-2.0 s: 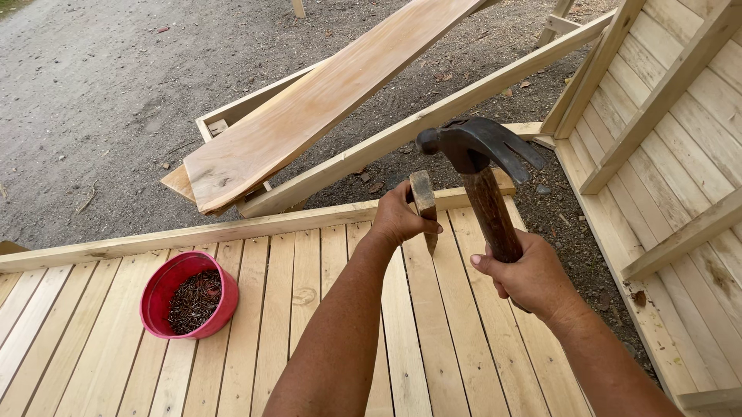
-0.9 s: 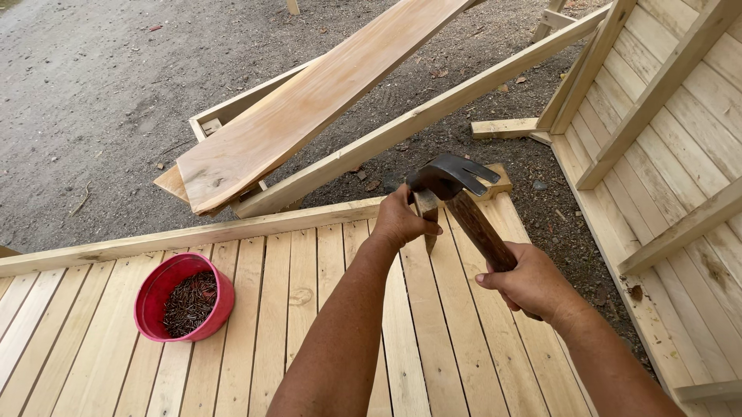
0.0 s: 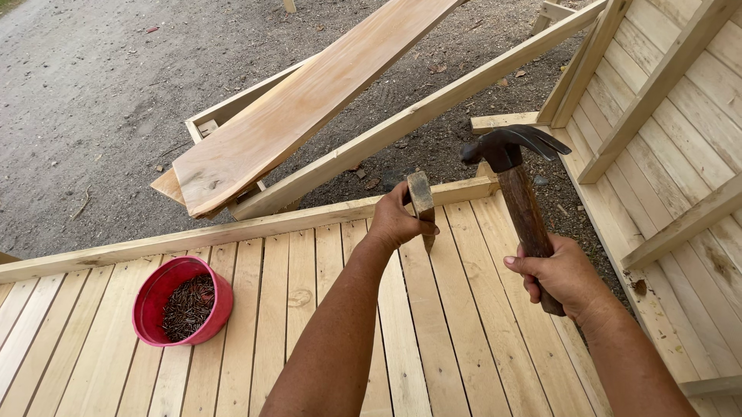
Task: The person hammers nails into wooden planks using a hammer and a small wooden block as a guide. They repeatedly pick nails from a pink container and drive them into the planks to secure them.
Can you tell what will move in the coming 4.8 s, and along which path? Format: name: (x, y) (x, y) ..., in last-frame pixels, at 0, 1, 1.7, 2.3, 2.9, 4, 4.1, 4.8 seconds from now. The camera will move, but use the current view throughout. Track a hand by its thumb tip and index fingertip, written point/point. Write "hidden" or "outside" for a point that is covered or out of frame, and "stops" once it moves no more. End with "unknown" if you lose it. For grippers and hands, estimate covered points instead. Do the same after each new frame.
claw hammer with wooden handle: (519, 199) (509, 214) (464, 223) (500, 221) (488, 207) (481, 222) (481, 221) (504, 217)
right hand: (506, 260)/(520, 259) (503, 272)/(516, 274) (479, 282)/(496, 279) (504, 279)/(516, 281) (482, 273)/(499, 273) (482, 283)/(498, 284) (483, 282)/(500, 283) (493, 276)/(507, 277)

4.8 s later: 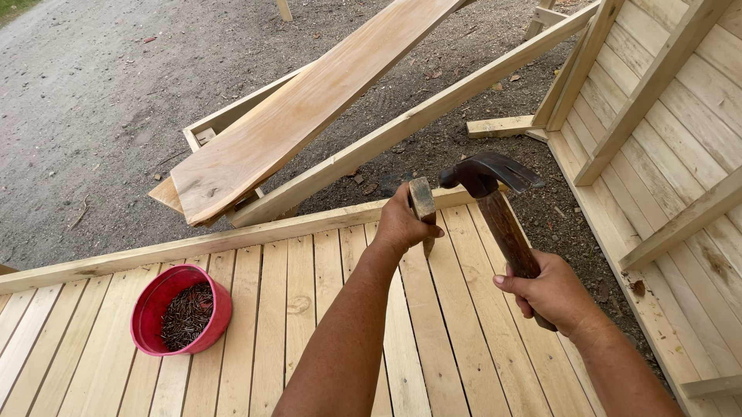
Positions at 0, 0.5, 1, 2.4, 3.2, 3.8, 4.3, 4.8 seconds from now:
claw hammer with wooden handle: (501, 220) (472, 227) (483, 263) (467, 224) (483, 249) (477, 283) (500, 208) (488, 225)
right hand: (492, 279)/(506, 280) (478, 289)/(498, 290) (477, 306)/(485, 303) (477, 284)/(490, 282) (483, 304)/(498, 309) (481, 333)/(494, 329) (479, 272)/(498, 278) (481, 281)/(495, 280)

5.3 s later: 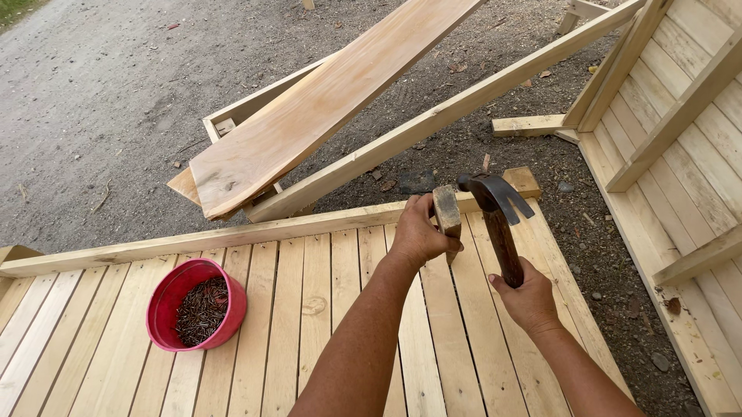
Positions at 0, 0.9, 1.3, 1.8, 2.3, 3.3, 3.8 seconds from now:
claw hammer with wooden handle: (499, 228) (498, 221) (479, 239) (481, 243) (483, 235) (499, 274) (488, 252)
small wooden wedge block: (449, 221) (452, 219) (453, 220) (452, 219) (452, 220) (493, 251) (485, 278)
left hand: (462, 253)/(444, 204) (467, 252)/(446, 203) (467, 251)/(446, 202) (466, 252)/(446, 204) (467, 252)/(449, 205) (496, 276)/(483, 232) (492, 302)/(491, 254)
right hand: (487, 277)/(500, 276) (492, 271)/(505, 272) (479, 285)/(491, 287) (481, 277)/(493, 279) (482, 278)/(492, 277) (496, 302)/(506, 301) (499, 300)/(504, 305)

